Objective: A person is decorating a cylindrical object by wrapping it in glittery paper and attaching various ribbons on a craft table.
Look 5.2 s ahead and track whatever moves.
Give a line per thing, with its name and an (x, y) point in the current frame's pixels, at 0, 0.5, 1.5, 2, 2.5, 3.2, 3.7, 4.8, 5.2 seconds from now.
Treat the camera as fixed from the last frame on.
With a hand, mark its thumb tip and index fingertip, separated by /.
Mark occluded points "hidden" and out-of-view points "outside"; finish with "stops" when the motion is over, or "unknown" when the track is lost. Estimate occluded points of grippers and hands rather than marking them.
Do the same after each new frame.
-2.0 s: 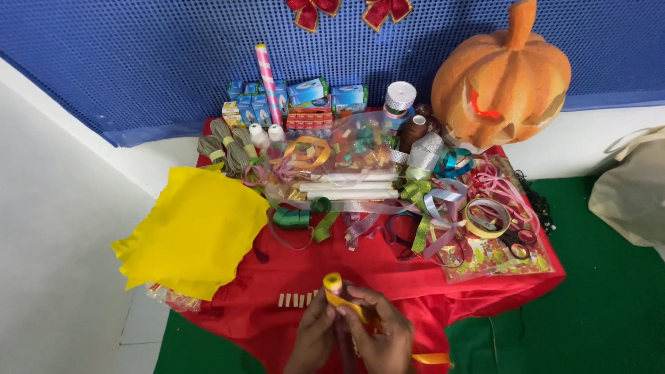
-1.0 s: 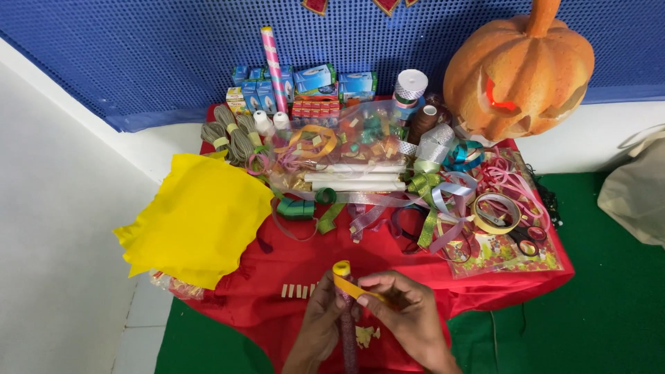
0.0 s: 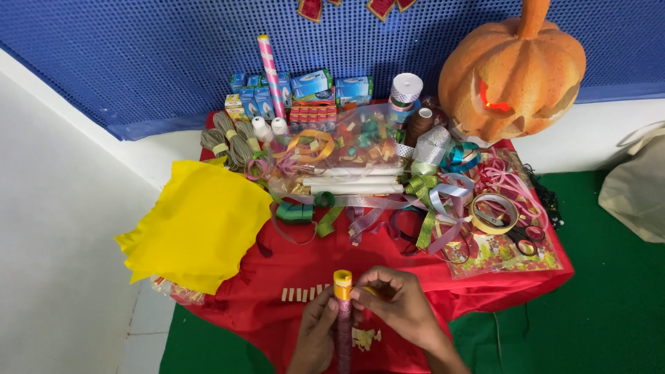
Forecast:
purple glitter-covered tube: (344, 323) (341, 323) (342, 320) (339, 318) (339, 313) (329, 306) (333, 309) (339, 317) (339, 317)
golden-yellow satin ribbon: (348, 290) (344, 289) (345, 286) (344, 287) (344, 296) (343, 293) (344, 290) (347, 299) (343, 305)
left hand: (336, 300)/(354, 293) (354, 314)/(354, 284) (344, 305)/(348, 288) (349, 307)/(346, 288) (350, 302)/(342, 289) (343, 301)/(332, 285) (347, 303)/(338, 285) (345, 304)/(349, 286) (342, 304)/(345, 284)
right hand: (351, 293)/(352, 296) (349, 293)/(350, 295) (349, 292)/(355, 296) (350, 295)/(357, 302) (346, 311)/(357, 322) (351, 305)/(350, 313) (353, 301)/(355, 312) (344, 311)/(359, 323) (341, 323)/(352, 333)

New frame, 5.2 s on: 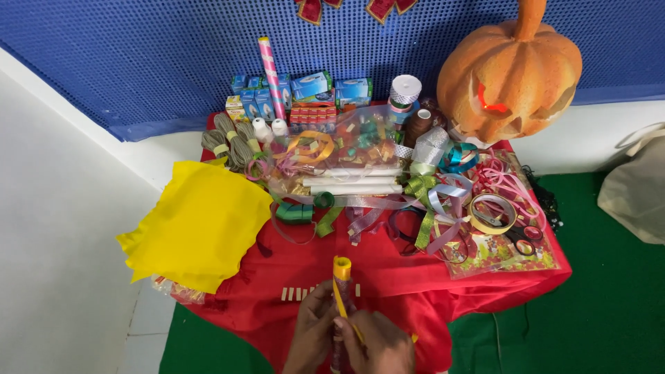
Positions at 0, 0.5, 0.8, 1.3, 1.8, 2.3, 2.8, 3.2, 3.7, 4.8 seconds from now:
purple glitter-covered tube: (339, 317) (339, 318) (341, 318) (340, 312) (343, 313) (342, 309) (338, 303) (341, 307) (344, 309) (348, 312)
golden-yellow satin ribbon: (342, 304) (347, 297) (345, 295) (345, 289) stops
right hand: (340, 322)/(351, 332) (358, 306)/(372, 323) (354, 300)/(369, 318) (349, 294)/(364, 310) (349, 291)/(360, 299) (352, 292)/(359, 304) (351, 296)/(359, 308) (356, 292)/(360, 301) (350, 288)/(360, 299) (347, 297)/(362, 307)

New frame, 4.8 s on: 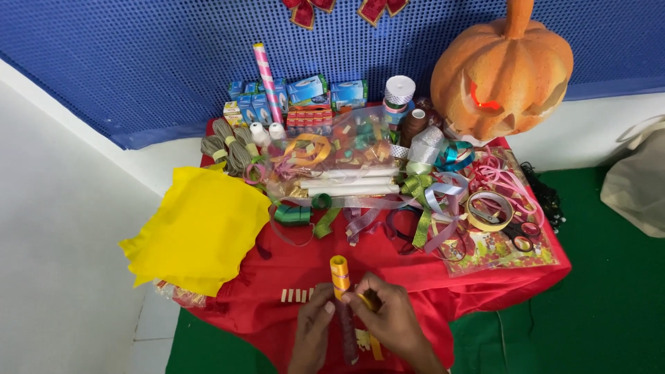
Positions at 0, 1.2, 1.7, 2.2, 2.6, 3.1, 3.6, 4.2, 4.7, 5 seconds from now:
purple glitter-covered tube: (346, 312) (350, 329) (354, 320) (353, 315) (349, 329) (351, 323) (352, 319) (350, 331) (349, 325) (349, 322)
golden-yellow satin ribbon: (344, 287) (339, 303) (340, 296) (343, 305) (342, 312) (340, 303) (338, 304) (339, 314) (338, 302) (339, 301)
left hand: (334, 304)/(348, 292) (340, 303)/(341, 302) (343, 302)/(343, 284) (342, 300)/(346, 289) (338, 312)/(343, 295) (339, 309)/(346, 282) (345, 310)/(347, 297) (341, 323)/(348, 305) (338, 314)/(341, 279) (338, 308)/(341, 289)
right hand: (345, 297)/(360, 307) (349, 310)/(361, 312) (348, 308)/(363, 312) (353, 327)/(373, 327) (358, 320)/(374, 324) (353, 312)/(368, 315) (350, 319)/(360, 321) (358, 318)/(376, 320) (351, 313)/(371, 314) (351, 309)/(370, 312)

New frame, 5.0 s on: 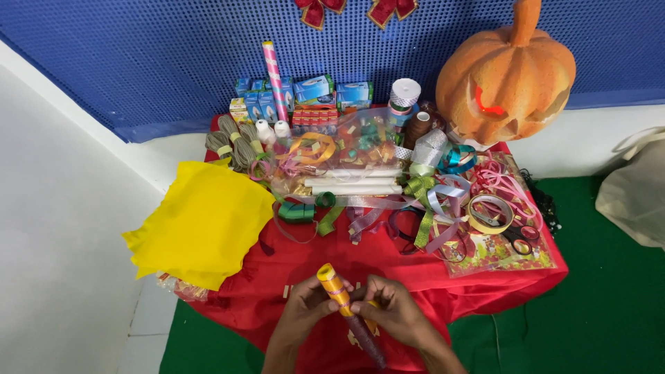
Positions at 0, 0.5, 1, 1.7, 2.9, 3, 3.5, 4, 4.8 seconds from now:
purple glitter-covered tube: (351, 317) (349, 318) (342, 325) (347, 319) (347, 327) (346, 325) (350, 311) (347, 318) (342, 300)
golden-yellow satin ribbon: (341, 296) (337, 298) (340, 316) (337, 300) (340, 315) (339, 313) (341, 294) (336, 298) (332, 288)
left hand: (341, 303)/(344, 284) (343, 309)/(343, 291) (338, 319)/(339, 304) (337, 310)/(340, 282) (340, 327)/(343, 306) (339, 323)/(341, 302) (345, 307)/(344, 280) (343, 311)/(344, 293) (345, 295)/(337, 276)
right hand: (352, 304)/(371, 307) (350, 309)/(366, 313) (360, 331)/(382, 327) (352, 308)/(371, 310) (359, 314)/(378, 312) (356, 310)/(372, 311) (356, 302)/(372, 307) (350, 306)/(363, 306) (355, 296)/(358, 286)

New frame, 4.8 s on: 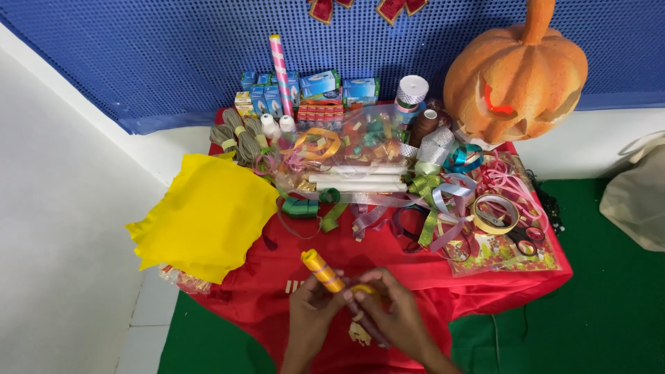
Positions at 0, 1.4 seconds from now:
purple glitter-covered tube: (346, 297) (345, 320)
golden-yellow satin ribbon: (337, 285) (334, 300)
left hand: (350, 293)/(341, 273) (350, 315)/(344, 293)
right hand: (359, 293)/(363, 284) (370, 316)/(362, 293)

